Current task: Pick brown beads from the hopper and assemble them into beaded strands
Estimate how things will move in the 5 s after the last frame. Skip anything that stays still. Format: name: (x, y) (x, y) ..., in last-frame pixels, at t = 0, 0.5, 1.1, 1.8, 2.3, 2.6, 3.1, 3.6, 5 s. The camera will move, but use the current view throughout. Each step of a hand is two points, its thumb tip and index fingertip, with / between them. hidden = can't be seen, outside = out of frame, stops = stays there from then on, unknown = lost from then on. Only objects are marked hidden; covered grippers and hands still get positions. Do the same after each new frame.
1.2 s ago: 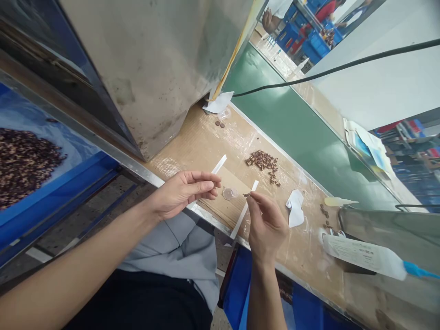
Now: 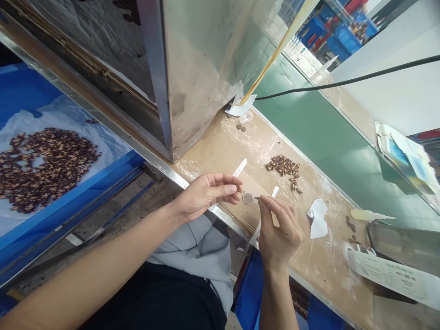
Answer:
round brown bead: hidden hidden hidden hidden (248, 206) (258, 216) (262, 218) (262, 218) (270, 220)
small brown and gold bead piece: (256, 198) (256, 198) (259, 202) (260, 202) (278, 213) (275, 220) (273, 219) stops
left hand: (241, 189)/(242, 185) (242, 189)/(242, 185) (243, 190)/(241, 187) (243, 192)/(243, 188) (251, 202)/(250, 201) (261, 213)/(253, 212) (265, 213)/(255, 212) (265, 214)/(255, 214) (277, 216)/(262, 212)
right hand: (263, 200)/(259, 199) (264, 200)/(259, 199) (265, 204)/(261, 202) (266, 206)/(261, 204) (285, 216)/(283, 214) (279, 220)/(280, 218) (279, 221)/(277, 219) (276, 220)/(275, 220) (271, 226)/(279, 225)

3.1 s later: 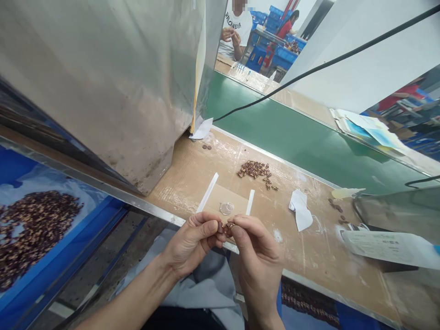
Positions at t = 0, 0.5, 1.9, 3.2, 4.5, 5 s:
round brown bead: (221, 227) (220, 227) (224, 227) (229, 227) (300, 262) (308, 278)
small brown and gold bead piece: (230, 225) (228, 226) (228, 227) (233, 226) (301, 260) (310, 277)
left hand: (219, 222)/(218, 224) (219, 223)/(218, 225) (225, 222)/(222, 222) (227, 226)/(216, 250) (278, 262)/(262, 275) (303, 275)/(285, 294)
right hand: (235, 226)/(233, 224) (233, 226)/(231, 226) (233, 233)/(231, 230) (241, 229)/(240, 229) (306, 260)/(302, 258) (325, 279)/(324, 280)

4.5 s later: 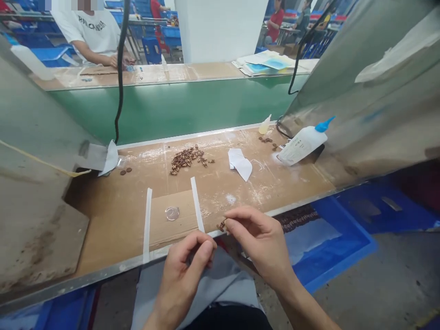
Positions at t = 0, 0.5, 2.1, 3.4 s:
round brown bead: (223, 226) (237, 232) hidden hidden
small brown and gold bead piece: (223, 224) (238, 230) hidden hidden
left hand: (211, 240)/(213, 257) (233, 233)/(232, 258) unknown
right hand: (227, 221)/(223, 221) (245, 224)/(243, 226) (267, 233)/(271, 235) (270, 236)/(268, 247)

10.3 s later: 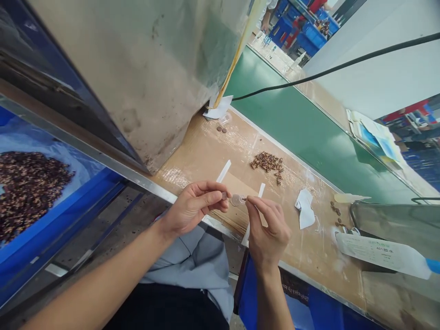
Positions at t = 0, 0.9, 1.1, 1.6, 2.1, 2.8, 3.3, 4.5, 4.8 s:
round brown bead: (224, 195) (223, 196) (223, 196) (224, 196) (224, 196) (240, 214) (248, 224) stops
small brown and gold bead piece: (244, 199) (242, 199) (242, 200) (244, 204) (241, 202) (261, 221) (260, 224) (257, 226) (254, 225)
left hand: (225, 194)/(226, 192) (223, 195)/(226, 194) (223, 195)/(226, 193) (223, 195)/(226, 193) (223, 195)/(226, 193) (240, 213)/(240, 207) (249, 222)/(244, 219) (251, 222)/(242, 217) (251, 221)/(241, 216)
right hand: (251, 202)/(247, 200) (248, 202)/(244, 200) (248, 202)/(244, 199) (249, 206)/(247, 204) (247, 206)/(243, 203) (268, 223)/(266, 220) (268, 226)/(267, 221) (264, 228)/(263, 227) (260, 230)/(260, 228)

